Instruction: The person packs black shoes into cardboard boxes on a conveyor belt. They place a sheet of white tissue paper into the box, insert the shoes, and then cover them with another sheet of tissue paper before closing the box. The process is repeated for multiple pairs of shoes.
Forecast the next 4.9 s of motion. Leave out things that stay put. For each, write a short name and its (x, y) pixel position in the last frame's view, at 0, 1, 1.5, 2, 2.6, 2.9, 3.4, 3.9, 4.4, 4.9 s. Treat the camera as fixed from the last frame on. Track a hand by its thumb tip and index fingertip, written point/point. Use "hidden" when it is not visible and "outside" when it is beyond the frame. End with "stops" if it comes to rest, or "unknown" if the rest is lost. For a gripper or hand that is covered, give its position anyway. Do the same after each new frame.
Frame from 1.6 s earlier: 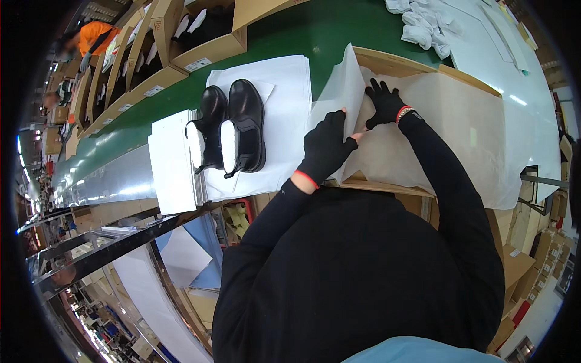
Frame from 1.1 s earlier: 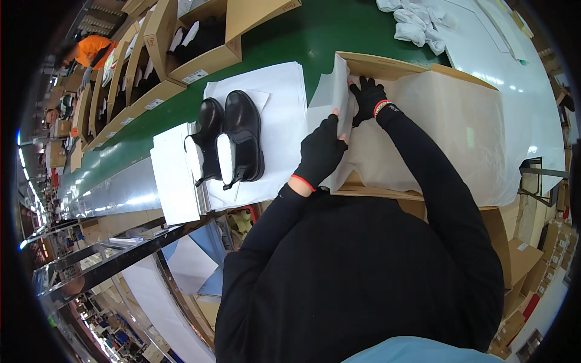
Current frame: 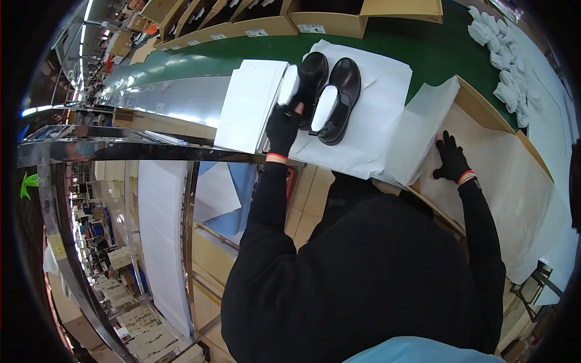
long white tissue paper: (481, 177) (481, 177) (476, 173) (475, 168) (483, 165) (483, 165) (483, 165) (483, 165) (483, 165) (492, 194)
black ankle boot: (304, 88) (477, 167) (448, 130) hidden hidden hidden hidden hidden hidden hidden
black ankle boot: (337, 102) (337, 102) (337, 102) (337, 102) (337, 102) (337, 102) (337, 102) (337, 102) (343, 101) (442, 132)
white paper divider sheet: (250, 105) (250, 105) (250, 105) (250, 105) (250, 105) (255, 105) (363, 85) (493, 159) (500, 163) (500, 163)
left hand: (301, 106)/(289, 105) (393, 135)/(388, 117) (375, 117)/(380, 104) (428, 178)/(443, 159) (278, 81)/(263, 74) (239, 118)/(220, 117) (299, 76)/(297, 52) (442, 142)/(453, 108) (352, 112)/(349, 81) (442, 126)/(429, 91)
right hand: (434, 179)/(441, 136) (499, 163)/(484, 155) (465, 128)/(446, 119) (529, 162)/(525, 132) (460, 216)/(465, 190) (435, 210)/(435, 199) (468, 190)/(476, 172) (490, 218)/(512, 202) (511, 229)/(531, 228) (518, 242)/(520, 247)

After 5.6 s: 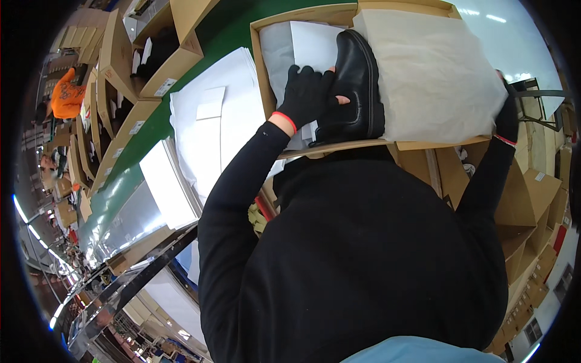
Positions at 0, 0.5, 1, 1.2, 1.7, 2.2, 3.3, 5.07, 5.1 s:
cardboard shoe box: (350, 80) (350, 80) (350, 80) (350, 80) (350, 80) (358, 76) (371, 67) (490, 36) (490, 36)
long white tissue paper: (427, 77) (328, 78) (314, 81) (315, 86) (315, 85) (312, 83) hidden hidden hidden
cardboard shoe box: (168, 56) (168, 56) (168, 56) (168, 56) (168, 56) (168, 56) (168, 56) (196, 29) (199, 25)
left hand: (346, 100)/(333, 70) (283, 108)/(259, 65) (275, 132)/(239, 94) (275, 141)/(257, 108) (282, 146)/(274, 132) (270, 118)/(263, 107) (322, 88)/(320, 69) (230, 149)/(211, 141) (229, 149)/(210, 141)
right hand: (487, 83)/(492, 73) (306, 139)/(284, 75) (316, 23)/(320, 5) (292, 32)/(292, 13) (297, 28)/(291, 9) (512, 31)/(470, 19) (433, 86)/(429, 68) (204, 19)/(201, 11) (209, 13)/(204, 5)

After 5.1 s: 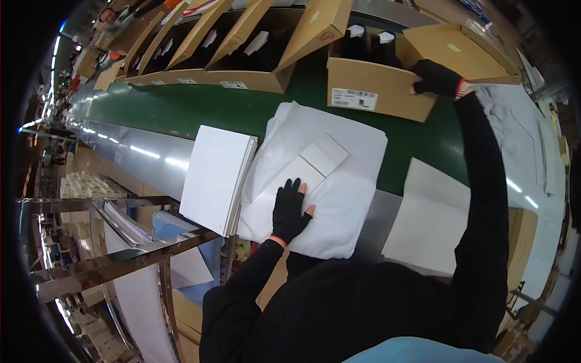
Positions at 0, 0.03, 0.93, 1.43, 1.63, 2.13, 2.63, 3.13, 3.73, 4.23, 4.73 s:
cardboard shoe box: (386, 80) (396, 84) (452, 230) (454, 232) (453, 239) (446, 230) (446, 227) (445, 231) (446, 232) (443, 230) (435, 235)
black ankle boot: (354, 44) (354, 44) (441, 189) (444, 170) (405, 157) (288, 188) (288, 188) (288, 188) (278, 187) stops
black ankle boot: (385, 49) (385, 49) (435, 216) (427, 205) (395, 208) (344, 177) stops
long white tissue paper: hidden hidden hidden hidden hidden (167, 346) (167, 346) (167, 346) (167, 346) (167, 346) (141, 319)
left hand: (313, 206)/(304, 184) (312, 206)/(303, 184) (439, 238)/(447, 195) (420, 228)/(420, 192) (377, 249)/(371, 211) (326, 258)/(332, 246) (333, 270)/(337, 259) (323, 260)/(321, 251) (275, 228)/(234, 207) (126, 276)/(134, 273) (113, 260)/(115, 258)
right hand: (411, 93)/(410, 77) (425, 99)/(422, 81) (406, 263)/(407, 253) (405, 261)/(407, 250) (408, 262)/(410, 250) (415, 259)/(420, 246) (415, 259)/(421, 244) (414, 260)/(418, 248) (413, 261)/(416, 249) (417, 274)/(420, 261) (412, 275)/(414, 258)

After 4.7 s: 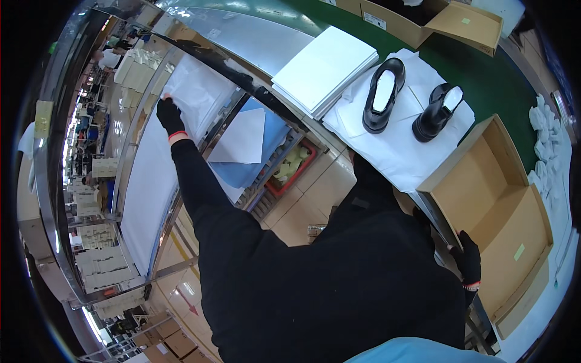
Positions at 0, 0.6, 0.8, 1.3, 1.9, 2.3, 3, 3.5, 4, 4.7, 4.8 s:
cardboard shoe box: (490, 209) (555, 194) (555, 194) (555, 194) (555, 194) (555, 194) (505, 220) (489, 236) (488, 231) stops
black ankle boot: (383, 95) (383, 95) (383, 95) (383, 95) (383, 95) (383, 95) (383, 95) (383, 95) (383, 95) (384, 91) (370, 82)
long white tissue paper: (162, 154) (298, 104) (383, 114) (473, 183) (493, 208) (486, 217) (496, 219) (488, 225) (487, 232) stops
left hand: (171, 94)/(172, 97) (470, 193)/(486, 183) (481, 235)/(496, 223) (446, 104)/(443, 84) (469, 173)/(483, 151) (466, 190)/(481, 164) (458, 190)/(468, 171) (451, 203)/(457, 185) (456, 199)/(459, 183) (378, 112)/(364, 99) (356, 70)/(347, 73)
right hand: (454, 246)/(461, 230) (492, 191)/(469, 178) (528, 224)/(523, 215) (539, 298)/(535, 298) unknown

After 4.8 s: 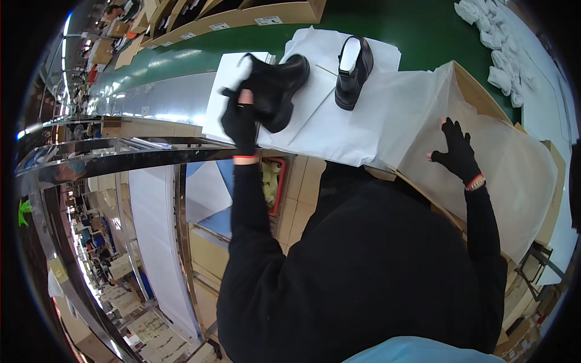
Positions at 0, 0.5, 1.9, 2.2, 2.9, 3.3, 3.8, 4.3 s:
black ankle boot: (271, 89) (381, 144) (439, 117) (455, 114) hidden hidden hidden hidden
long white tissue paper: (463, 159) (463, 159) (478, 164) (480, 171) (483, 168) (478, 164) stops
left hand: (247, 92)/(244, 97) (347, 83)/(361, 86) (403, 103)/(399, 102) (432, 129)/(424, 97) (426, 188)/(438, 161) (220, 105)/(196, 104) (213, 118)/(199, 119) (209, 110)/(198, 111)
right hand: (431, 157)/(445, 119) (405, 154)/(389, 120) (447, 118)/(438, 128) (475, 115)/(480, 121) (488, 144)/(495, 128) (495, 170)/(502, 152) (488, 161)/(494, 143) (489, 165)/(493, 147)

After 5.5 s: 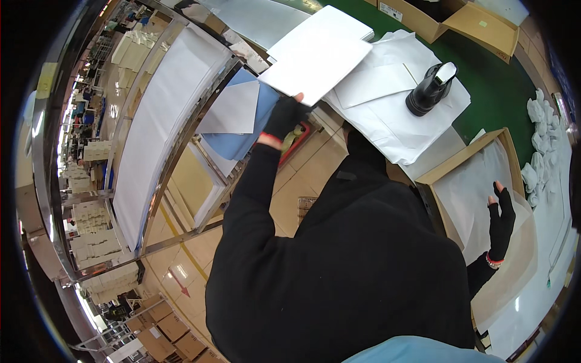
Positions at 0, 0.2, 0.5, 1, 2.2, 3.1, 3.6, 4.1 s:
black ankle boot: (430, 89) (430, 89) (430, 89) (430, 89) (430, 89) (430, 89) (444, 87) (476, 221)
long white tissue paper: (486, 222) (486, 222) (486, 222) (486, 222) (486, 222) (486, 222) (479, 249) (495, 270)
white paper divider sheet: (316, 64) (285, 98) (223, 139) (228, 119) hidden hidden hidden hidden
white paper divider sheet: hidden (320, 42) (320, 42) (320, 42) (433, 32) (479, 202) stops
left hand: (300, 97)/(306, 99) (244, 140)/(247, 138) (199, 182)/(203, 192) (247, 130)/(246, 127) (390, 2)/outside (474, 179)/(492, 155) (457, 87)/(443, 65) (483, 215)/(486, 196)
right hand: (492, 199)/(499, 182) (493, 186)/(499, 168) (485, 179)/(490, 159) (486, 191)/(492, 171) (509, 219)/(521, 210) (475, 268)/(489, 270) (474, 279)/(474, 289) (494, 327)/(500, 316)

